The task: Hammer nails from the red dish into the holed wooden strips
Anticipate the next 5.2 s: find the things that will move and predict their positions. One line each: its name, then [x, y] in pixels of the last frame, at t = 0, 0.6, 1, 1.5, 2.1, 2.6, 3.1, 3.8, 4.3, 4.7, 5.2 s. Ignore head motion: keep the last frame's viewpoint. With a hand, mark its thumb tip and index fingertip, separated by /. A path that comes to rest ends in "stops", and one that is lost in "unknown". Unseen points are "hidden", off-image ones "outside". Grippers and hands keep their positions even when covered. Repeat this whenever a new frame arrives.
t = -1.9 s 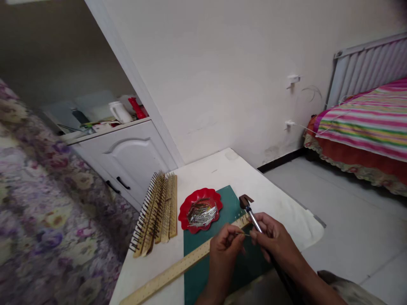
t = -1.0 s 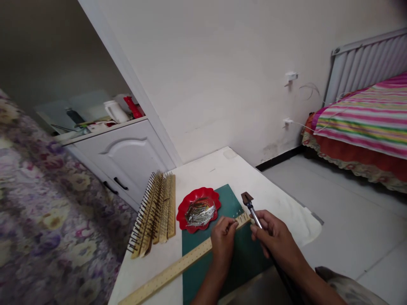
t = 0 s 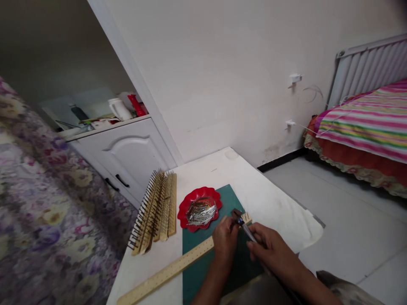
claw hammer with black grip: [255, 241] [252, 242] [253, 238] [250, 236] [249, 236] [247, 233] [250, 234] [256, 227] [255, 229] [249, 235] [246, 238]
metal nail: hidden hidden hidden hidden hidden [232, 236] [235, 240] [227, 223] [230, 221] [231, 222] hidden
left hand: [236, 224]/[239, 225] [235, 225]/[239, 227] [219, 226]/[223, 228] [203, 220]/[206, 222] [204, 219]/[206, 223] [224, 240]/[226, 243] [231, 240]/[230, 244] [228, 222]/[231, 227] [231, 222]/[233, 226] stops
right hand: [249, 243]/[245, 241] [248, 247]/[244, 245] [246, 241]/[243, 239] [245, 243]/[241, 237] [242, 239]/[240, 235] [238, 233]/[237, 225] [238, 236]/[239, 224] [247, 224]/[246, 220] [246, 227]/[245, 222] [242, 235]/[239, 231] [239, 240]/[235, 235]

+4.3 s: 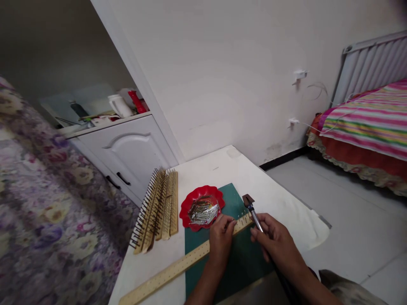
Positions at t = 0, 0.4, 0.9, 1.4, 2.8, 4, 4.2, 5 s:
claw hammer with black grip: [261, 230] [255, 236] [251, 239] [249, 241] [253, 235] [259, 234] [260, 234] [263, 230]
metal nail: hidden hidden hidden hidden hidden [243, 236] [243, 234] [235, 226]
left hand: [234, 221]/[236, 226] [235, 222]/[237, 226] [233, 224]/[237, 224] [232, 225]/[236, 226] [207, 215]/[208, 216] [242, 238]/[242, 238] [237, 232]/[237, 233] [237, 226]/[239, 229]
right hand: [252, 227]/[250, 223] [248, 236]/[244, 232] [244, 241]/[240, 236] [242, 241]/[239, 238] [246, 237]/[243, 234] [247, 233]/[247, 226] [250, 230]/[249, 223] [254, 227]/[252, 221]

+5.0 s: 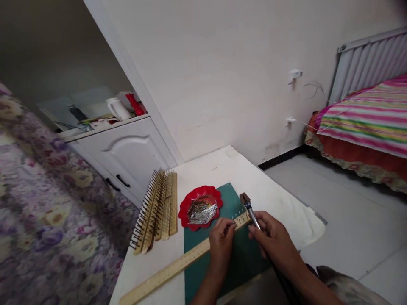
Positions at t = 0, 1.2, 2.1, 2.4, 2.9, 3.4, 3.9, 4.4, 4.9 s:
claw hammer with black grip: [258, 228] [251, 241] [263, 224] [260, 225] [253, 225] [252, 225] [253, 227] [259, 225] [258, 226]
holed wooden strip: [189, 257] [189, 257] [188, 256] [192, 250] stops
metal nail: hidden hidden hidden hidden hidden hidden [215, 206] [232, 215] [233, 214]
left hand: [234, 224]/[236, 228] [233, 226]/[236, 229] [222, 238]/[227, 229] [225, 235]/[231, 225] [206, 213]/[209, 213] [210, 211]/[212, 213] [214, 209]/[218, 210] [232, 214]/[233, 215] [233, 214]/[235, 215]
right hand: [250, 225]/[247, 219] [247, 246]/[240, 241] [255, 222]/[252, 220] [251, 223]/[251, 222] [245, 225]/[244, 222] [244, 225]/[243, 224] [244, 225]/[243, 223] [250, 223]/[249, 221] [250, 224]/[248, 221]

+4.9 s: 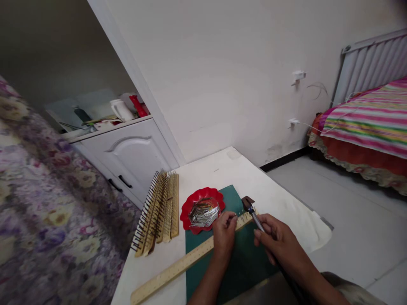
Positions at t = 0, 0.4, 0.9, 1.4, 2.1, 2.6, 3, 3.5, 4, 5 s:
claw hammer with black grip: [263, 230] [255, 234] [250, 235] [252, 235] [254, 234] [255, 234] [255, 234] [255, 234] [255, 233] [263, 227]
left hand: [236, 217]/[238, 218] [236, 217]/[239, 219] [234, 219]/[238, 220] [235, 221]/[239, 221] [207, 219]/[210, 217] [208, 216]/[210, 218] [207, 216]/[210, 217] [206, 212]/[210, 210] [229, 223]/[228, 219] [236, 222]/[237, 223]
right hand: [254, 229]/[252, 226] [248, 234]/[244, 230] [242, 234]/[241, 233] [244, 235]/[241, 230] [245, 234]/[244, 232] [245, 233]/[244, 232] [246, 233]/[245, 232] [247, 234]/[245, 231] [245, 231]/[243, 223] [255, 225]/[252, 217]

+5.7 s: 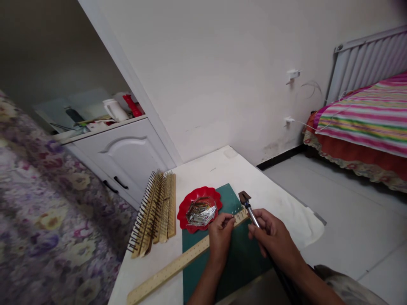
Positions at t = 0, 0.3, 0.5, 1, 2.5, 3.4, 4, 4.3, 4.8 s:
claw hammer with black grip: [258, 226] [257, 227] [253, 232] [250, 236] [247, 235] [243, 230] [248, 233] [249, 231] [251, 230]
metal nail: hidden hidden hidden hidden hidden [216, 212] [237, 240] [237, 236] [226, 221]
left hand: [234, 219]/[235, 219] [235, 220]/[236, 220] [234, 220]/[236, 222] [233, 220]/[235, 225] [208, 216]/[209, 217] [215, 216]/[218, 218] [235, 243]/[237, 247] [234, 238]/[235, 240] [226, 220]/[229, 223]
right hand: [250, 226]/[246, 218] [249, 226]/[246, 220] [246, 235]/[242, 229] [242, 237]/[238, 233] [240, 236]/[238, 235] [234, 230]/[233, 225] [239, 234]/[238, 225] [238, 233]/[238, 224] [242, 227]/[241, 221]

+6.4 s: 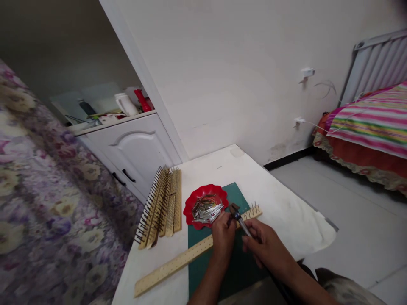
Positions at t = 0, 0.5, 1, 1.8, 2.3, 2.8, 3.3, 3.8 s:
claw hammer with black grip: [251, 236] [255, 233] [255, 233] [254, 234] [257, 232] [258, 231] [261, 229] [263, 228]
metal nail: hidden hidden hidden hidden [243, 230] [245, 234] [234, 224] [236, 221]
left hand: [232, 219]/[236, 224] [231, 222]/[234, 223] [214, 214]/[215, 215] [216, 211]/[216, 213] [236, 230]/[239, 234] [242, 234]/[240, 235] [235, 224]/[236, 226] [237, 221]/[240, 224]
right hand: [244, 237]/[239, 231] [247, 234]/[243, 227] [247, 233]/[245, 228] [247, 234]/[243, 229] [248, 229]/[246, 223] [247, 231]/[247, 223] [252, 225]/[251, 219] [253, 225]/[252, 219]

